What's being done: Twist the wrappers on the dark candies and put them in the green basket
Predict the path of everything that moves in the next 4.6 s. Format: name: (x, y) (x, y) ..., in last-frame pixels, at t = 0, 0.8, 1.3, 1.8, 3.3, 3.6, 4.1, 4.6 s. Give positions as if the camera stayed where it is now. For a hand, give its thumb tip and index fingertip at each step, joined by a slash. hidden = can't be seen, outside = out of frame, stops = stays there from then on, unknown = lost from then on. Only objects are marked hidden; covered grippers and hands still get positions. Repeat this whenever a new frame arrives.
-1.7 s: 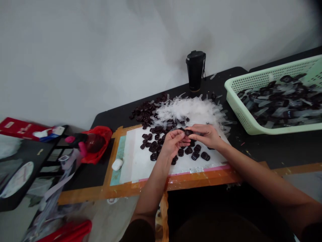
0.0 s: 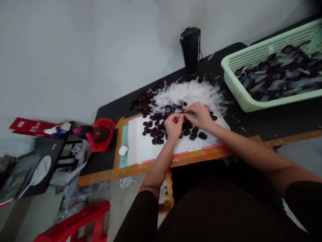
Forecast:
dark candy: (183, 112) (184, 114) (182, 114) (184, 114) (181, 113) (181, 114) (157, 115) (182, 113)
left hand: (184, 115)/(183, 116) (186, 117)/(185, 109) (184, 114)/(183, 108) (185, 114)/(184, 108) (184, 116)/(182, 109) (185, 117)/(183, 110) (167, 110)/(170, 113) (182, 113)/(183, 108)
right hand: (187, 115)/(185, 115) (187, 119)/(187, 118) (186, 118)/(183, 117) (187, 117)/(186, 118) (189, 110)/(186, 111) (188, 117)/(185, 116) (202, 96)/(201, 98) (187, 110)/(188, 114)

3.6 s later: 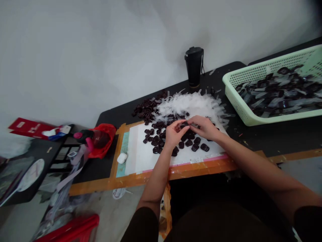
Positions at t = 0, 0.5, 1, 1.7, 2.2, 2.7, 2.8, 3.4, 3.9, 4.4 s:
dark candy: (185, 124) (161, 124) (185, 123) (184, 121) (184, 121) (186, 122) stops
left hand: (189, 127)/(186, 120) (171, 120)/(174, 122) (185, 124)/(186, 119) (181, 122)/(183, 117) (187, 125)/(183, 118) (188, 126)/(185, 121) (188, 127)/(185, 121) (186, 126)/(187, 124) (185, 126)/(186, 127) (189, 127)/(187, 124)
right hand: (191, 127)/(188, 126) (206, 108)/(204, 109) (191, 120)/(192, 124) (190, 121)/(192, 123) (191, 126)/(188, 126) (191, 126)/(190, 126) (191, 126)/(190, 127) (190, 126)/(186, 117) (188, 129)/(187, 127) (191, 122)/(190, 123)

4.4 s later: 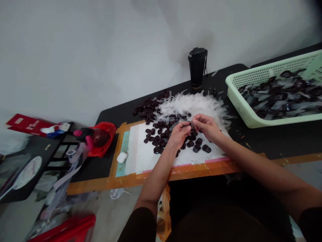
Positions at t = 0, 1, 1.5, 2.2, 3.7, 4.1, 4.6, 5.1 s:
left hand: (192, 127)/(189, 125) (191, 127)/(189, 123) (192, 128)/(189, 125) (191, 127)/(189, 125) (178, 121)/(181, 125) (189, 135)/(190, 132) (179, 120)/(179, 122) (178, 119)/(179, 123)
right hand: (193, 122)/(192, 123) (193, 123)/(196, 126) (192, 125)/(194, 125) (192, 125)/(193, 125) (241, 100)/(219, 94) (202, 113)/(199, 112) (191, 125)/(191, 124) (189, 116)/(190, 115)

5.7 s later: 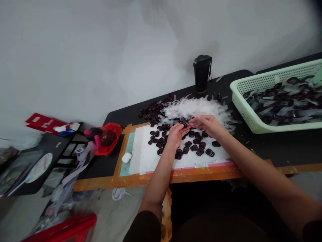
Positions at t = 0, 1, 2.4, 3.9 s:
left hand: (184, 125)/(182, 126) (186, 125)/(184, 122) (190, 127)/(186, 123) (192, 128)/(189, 124)
right hand: (197, 117)/(193, 121) (192, 121)/(187, 120) (191, 128)/(191, 126) (191, 125)/(193, 120)

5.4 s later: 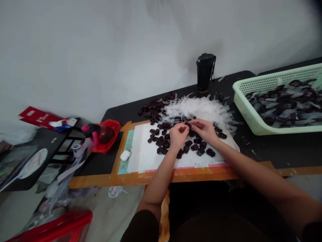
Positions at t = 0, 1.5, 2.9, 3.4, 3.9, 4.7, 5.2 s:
dark candy: (188, 125) (191, 125) (189, 123) (188, 126) (191, 126) (198, 128) hidden
left hand: (189, 128)/(189, 128) (191, 126)/(188, 124) (190, 126)/(190, 127) (186, 125)/(186, 127) (185, 122)/(186, 130) (186, 126)/(187, 123) (193, 133)/(196, 129)
right hand: (191, 127)/(189, 124) (193, 125)/(194, 128) (191, 126)/(191, 123) (191, 130)/(190, 126) (193, 128)/(197, 128) (200, 133)/(198, 127) (202, 131)/(200, 131)

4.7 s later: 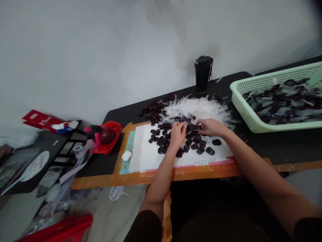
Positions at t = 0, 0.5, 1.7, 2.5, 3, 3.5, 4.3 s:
dark candy: hidden hidden (193, 128) (188, 125) (188, 122) (190, 123) (189, 124)
left hand: (185, 126)/(187, 123) (192, 133)/(196, 128) (192, 132)/(194, 126) (190, 126)/(187, 126) (188, 123)/(186, 120) (191, 126)/(188, 122) (188, 125)/(187, 125)
right hand: (199, 132)/(198, 127) (201, 131)/(199, 130) (198, 122)/(197, 123) (194, 123)/(194, 124) (193, 126)/(192, 126) stops

